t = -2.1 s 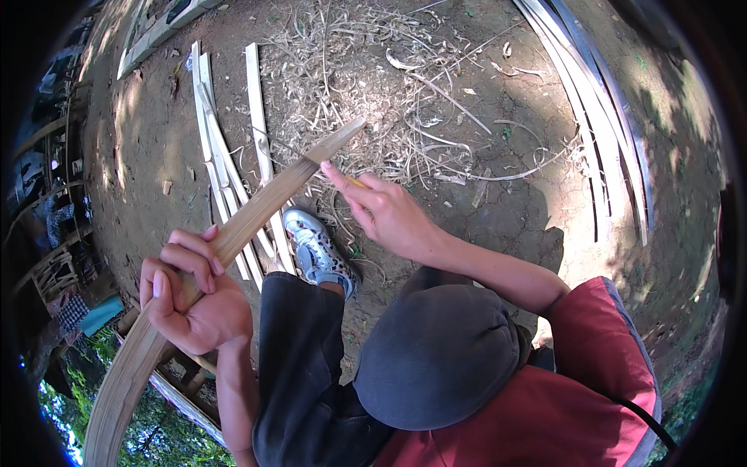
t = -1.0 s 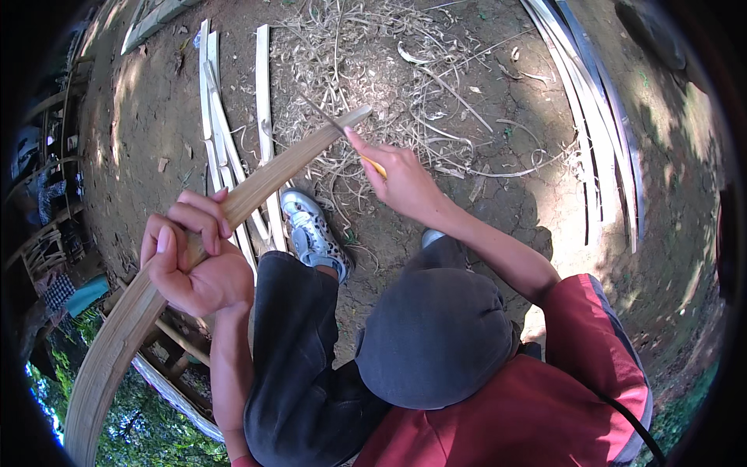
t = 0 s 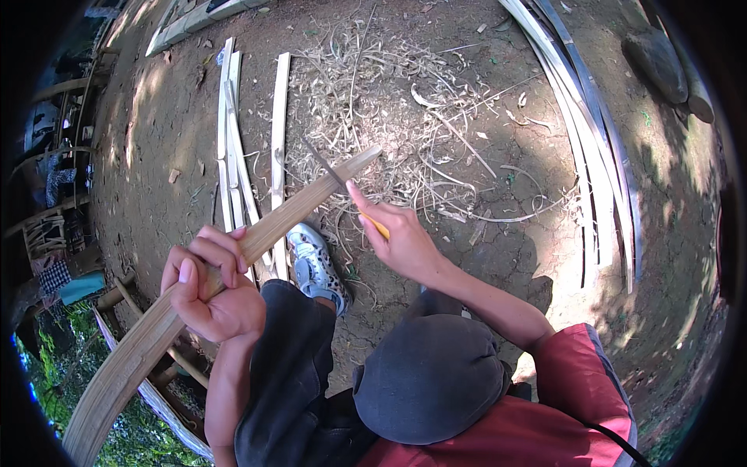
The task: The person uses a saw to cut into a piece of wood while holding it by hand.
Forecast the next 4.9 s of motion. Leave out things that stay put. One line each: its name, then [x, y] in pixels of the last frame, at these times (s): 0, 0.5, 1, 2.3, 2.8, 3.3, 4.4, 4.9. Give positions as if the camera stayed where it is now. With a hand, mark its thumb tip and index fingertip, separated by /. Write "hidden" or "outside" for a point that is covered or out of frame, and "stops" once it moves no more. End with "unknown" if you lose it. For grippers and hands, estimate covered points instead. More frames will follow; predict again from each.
long bamboo strip: [253, 243] [258, 239] [259, 236] [274, 229] [263, 230] [277, 235] [278, 221] [266, 223]
yellow-handled knife: [349, 189] [358, 173] [367, 179] [370, 181] [369, 176] [387, 175] [351, 180] [355, 188]
left hand: [188, 263]/[212, 279] [185, 265]/[213, 282] [186, 267]/[211, 281] [189, 260]/[214, 272] [182, 259]/[207, 275] [200, 261]/[219, 274] [190, 243]/[212, 260] [181, 247]/[206, 263]
right hand: [374, 216]/[361, 179] [370, 213]/[355, 175] [379, 215]/[370, 177] [379, 216]/[374, 175] [383, 219]/[375, 180] [393, 208]/[386, 171] [371, 214]/[358, 175] [378, 224]/[368, 185]

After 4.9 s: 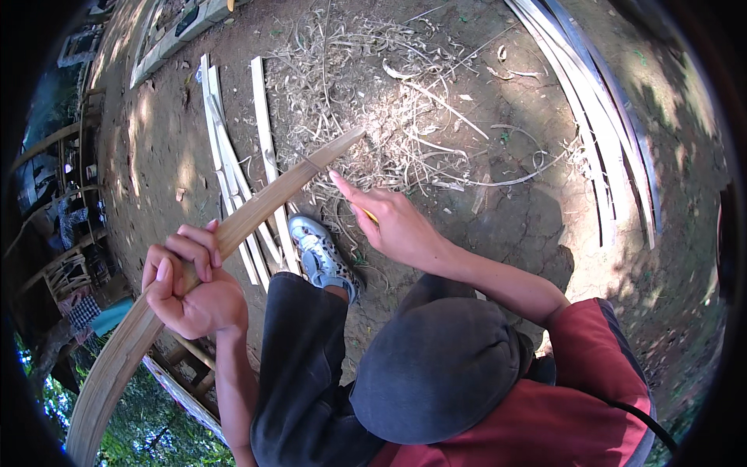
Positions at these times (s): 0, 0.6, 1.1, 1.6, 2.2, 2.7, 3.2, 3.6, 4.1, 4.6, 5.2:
yellow-handled knife: [330, 177] [336, 164] [312, 176] [337, 158] [320, 178] [320, 182] [314, 182] [340, 175] [335, 168] [348, 157] [321, 180]
left hand: [159, 268]/[185, 278] [171, 278]/[196, 286] [166, 272]/[191, 283] [162, 278]/[182, 287] [168, 274]/[194, 283] [165, 277]/[189, 287] [169, 279]/[193, 289] [169, 276]/[193, 288] [169, 277]/[194, 287] [163, 278]/[187, 287] [170, 290]/[191, 301]
right hand: [362, 209]/[342, 173] [357, 198]/[340, 160] [349, 203]/[329, 167] [359, 191]/[341, 157] [350, 214]/[328, 169] [353, 210]/[332, 174] [349, 205]/[331, 167] [362, 206]/[343, 166] [363, 199]/[344, 164] [364, 189]/[349, 153] [348, 211]/[330, 176]

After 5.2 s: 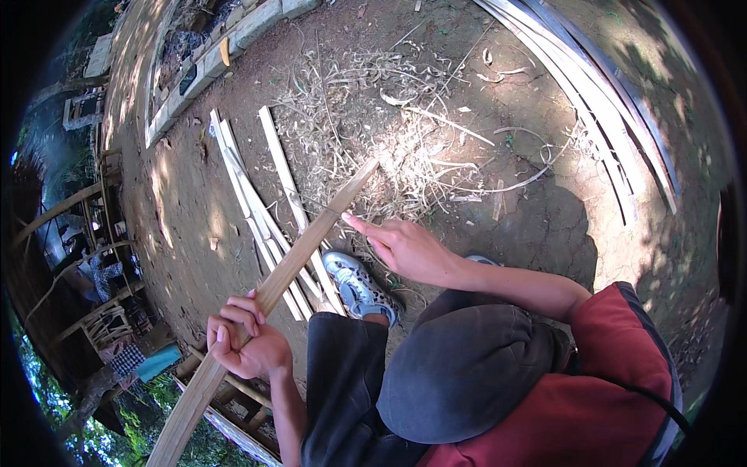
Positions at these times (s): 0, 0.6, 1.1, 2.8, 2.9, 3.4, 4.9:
yellow-handled knife: [344, 217] [342, 219] [363, 199] [355, 210] [361, 204] [360, 196] [356, 213]
left hand: [220, 332]/[239, 340] [227, 339]/[246, 347] [220, 335]/[239, 343] [226, 339]/[247, 342] [227, 338]/[248, 341] [218, 330]/[240, 334] [205, 325]/[227, 330]
right hand: [375, 242]/[352, 212] [379, 240]/[353, 210] [389, 227]/[365, 198] [388, 235]/[361, 204] [389, 232]/[364, 202] [388, 221]/[361, 190] [387, 240]/[359, 209]

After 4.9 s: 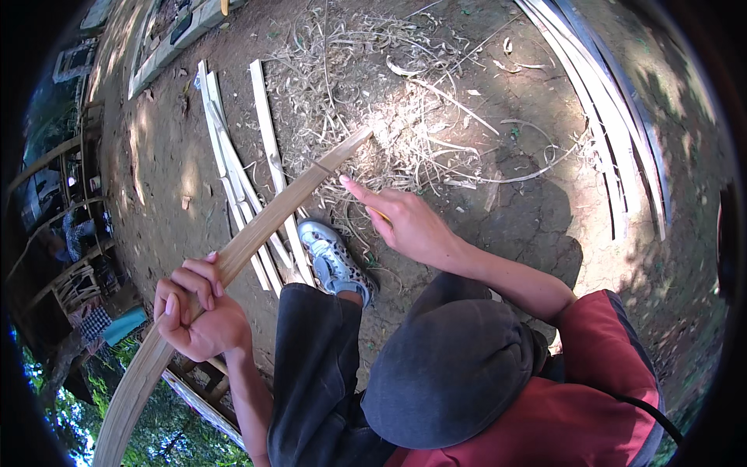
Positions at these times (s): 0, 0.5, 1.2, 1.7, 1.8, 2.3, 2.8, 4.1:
long bamboo strip: [233, 257] [213, 235] [221, 248] [203, 281] [196, 285] [140, 273] [191, 261] [216, 224]
yellow-handled knife: [344, 182] [382, 162] [491, 137] [469, 152] [468, 157] [406, 174] [334, 182] [338, 169]
left hand: [165, 304]/[190, 308] [146, 269]/[159, 264] [187, 283]/[171, 266] [170, 319]/[165, 326] [167, 315]/[161, 320] [150, 253]/[149, 254] [153, 270]/[154, 271] [120, 286]/[122, 289]
right hand: [374, 216]/[349, 178] [397, 193]/[389, 153] [493, 165]/[503, 126] [480, 184]/[480, 160] [480, 186]/[481, 159] [426, 198]/[422, 173] [364, 214]/[340, 179] [363, 211]/[341, 172]

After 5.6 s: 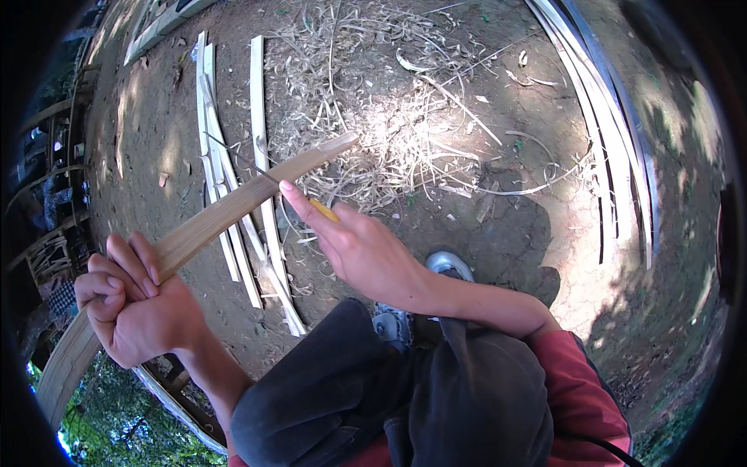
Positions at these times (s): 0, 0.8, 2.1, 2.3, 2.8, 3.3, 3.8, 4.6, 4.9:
long bamboo strip: [177, 246] [180, 249] [221, 240] [220, 246] [223, 236] [216, 236] [212, 234] [230, 235] [221, 228]
yellow-handled knife: [284, 186] [354, 159] [381, 161] [349, 168] [385, 159] [368, 166] [384, 175] stops
left hand: [113, 297]/[115, 301] [128, 282]/[129, 289] [152, 277]/[148, 285] [149, 290]/[146, 298] [152, 280]/[148, 286] [146, 284]/[139, 287] [142, 271]/[138, 280] [148, 281]/[144, 289] [142, 279]/[141, 288]
right hand: [332, 234]/[295, 180] [370, 194]/[360, 155] [396, 199]/[386, 155] [377, 211]/[367, 161] [391, 207]/[382, 163] [386, 210]/[375, 162] [397, 200]/[399, 187] [383, 202]/[396, 197] [388, 202]/[397, 187]

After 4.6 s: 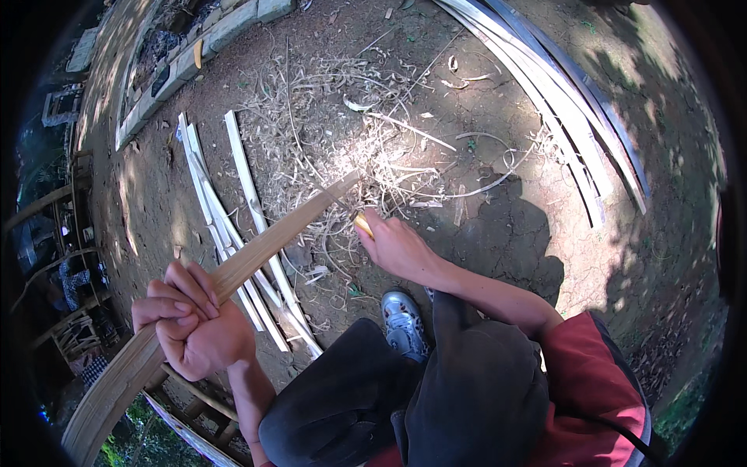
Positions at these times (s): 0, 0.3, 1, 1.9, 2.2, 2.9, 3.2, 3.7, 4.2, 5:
long bamboo strip: [230, 276] [224, 272] [227, 261] [208, 272] [215, 266] [212, 268] [213, 270] [214, 265] [222, 269] [247, 274]
yellow-handled knife: [351, 214] [349, 212] [367, 203] [353, 194] [355, 189] [348, 191] [353, 192] [351, 192] [349, 189] [358, 190]
left hand: [180, 312]/[178, 317] [176, 311]/[176, 317] [158, 327]/[152, 323] [130, 332]/[127, 327] [138, 328]/[136, 328] [142, 333]/[137, 331] [141, 328]/[139, 329] [142, 317]/[142, 321] [148, 336]/[142, 328] [185, 358]/[179, 340]
right hand: [360, 231]/[371, 225] [362, 231]/[368, 216] [372, 220]/[380, 214] [373, 224]/[354, 192] [374, 222]/[353, 190] [371, 227]/[353, 193] [379, 222]/[356, 187] [373, 222]/[355, 191] [371, 217]/[352, 186] [373, 214]/[357, 185]

